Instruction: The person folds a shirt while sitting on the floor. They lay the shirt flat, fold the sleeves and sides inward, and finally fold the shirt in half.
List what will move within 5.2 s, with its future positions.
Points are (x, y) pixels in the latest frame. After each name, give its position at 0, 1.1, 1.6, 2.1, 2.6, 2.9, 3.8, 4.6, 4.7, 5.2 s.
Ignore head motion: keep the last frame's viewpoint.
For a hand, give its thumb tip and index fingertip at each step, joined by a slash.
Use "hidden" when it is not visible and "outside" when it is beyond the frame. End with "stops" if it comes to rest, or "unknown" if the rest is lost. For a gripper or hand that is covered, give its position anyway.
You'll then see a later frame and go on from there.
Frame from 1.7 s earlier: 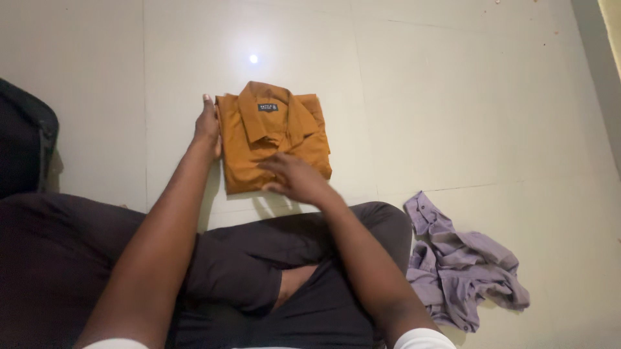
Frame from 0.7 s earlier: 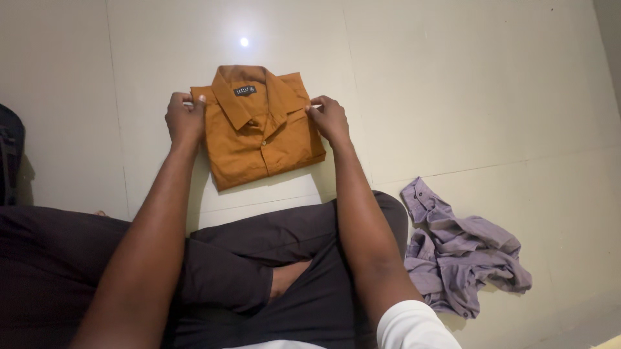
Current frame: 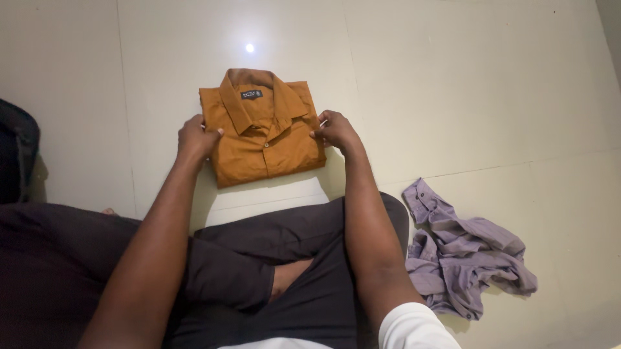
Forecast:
mustard orange shirt: (263, 131) (260, 129) (266, 148) (270, 159) (265, 143) (263, 142) (264, 135) (261, 137) stops
left hand: (223, 130)/(212, 126) (219, 124)/(207, 127) (225, 170)/(215, 168) (223, 151)/(207, 155) (216, 107)/(210, 108) (215, 124)/(201, 125) (265, 140)/(223, 113) (254, 130)/(253, 122) (254, 127)/(251, 122) (255, 125)/(252, 119)
right hand: (310, 135)/(316, 131) (308, 130)/(316, 128) (317, 160)/(322, 157) (325, 144)/(329, 147) (310, 116)/(316, 114) (311, 130)/(316, 124) (275, 128)/(292, 103) (283, 113)/(301, 102) (287, 113)/(298, 107) (282, 125)/(282, 118)

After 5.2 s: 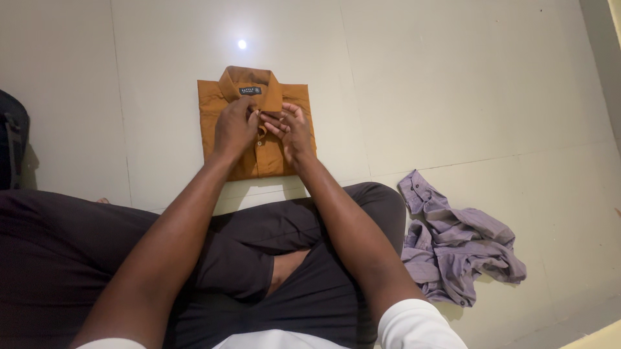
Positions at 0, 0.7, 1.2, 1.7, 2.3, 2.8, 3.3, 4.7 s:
mustard orange shirt: (258, 126) (257, 123) (255, 121) (259, 116) (262, 117) (263, 120) (266, 147) (272, 138)
left hand: (256, 111)/(253, 105) (257, 118)/(252, 98) (250, 122)/(240, 107) (256, 114)/(214, 83) (265, 126)/(225, 97) (265, 131)/(227, 100) (262, 193)/(230, 156) (243, 166)/(204, 161)
right hand: (282, 112)/(282, 105) (271, 131)/(264, 121) (285, 126)/(279, 119) (277, 109)/(290, 82) (275, 123)/(291, 98) (275, 125)/(289, 101) (288, 182)/(300, 153) (317, 144)/(330, 137)

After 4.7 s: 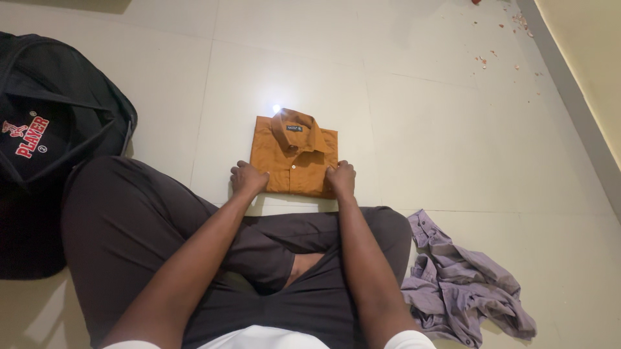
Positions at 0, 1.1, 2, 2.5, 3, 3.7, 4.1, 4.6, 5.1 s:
mustard orange shirt: (294, 156) (302, 155) (301, 151) (299, 151) (301, 153) (301, 152) (300, 152) (299, 152) (307, 152)
black duffel bag: (53, 124) (53, 124) (53, 124) (53, 124) (53, 124) (66, 125) (69, 110) (128, 96) (186, 109)
left hand: (268, 173)/(239, 165) (285, 188)/(289, 170) (301, 197)/(304, 185) (289, 200)/(300, 182) unknown
right hand: (328, 167)/(339, 164) (309, 163)/(317, 163) (295, 164)/(304, 160) (298, 164)/(304, 161) (303, 163)/(310, 165) (303, 163)/(311, 165) (303, 162)/(310, 164) (304, 162)/(311, 164) (313, 158)/(320, 161)

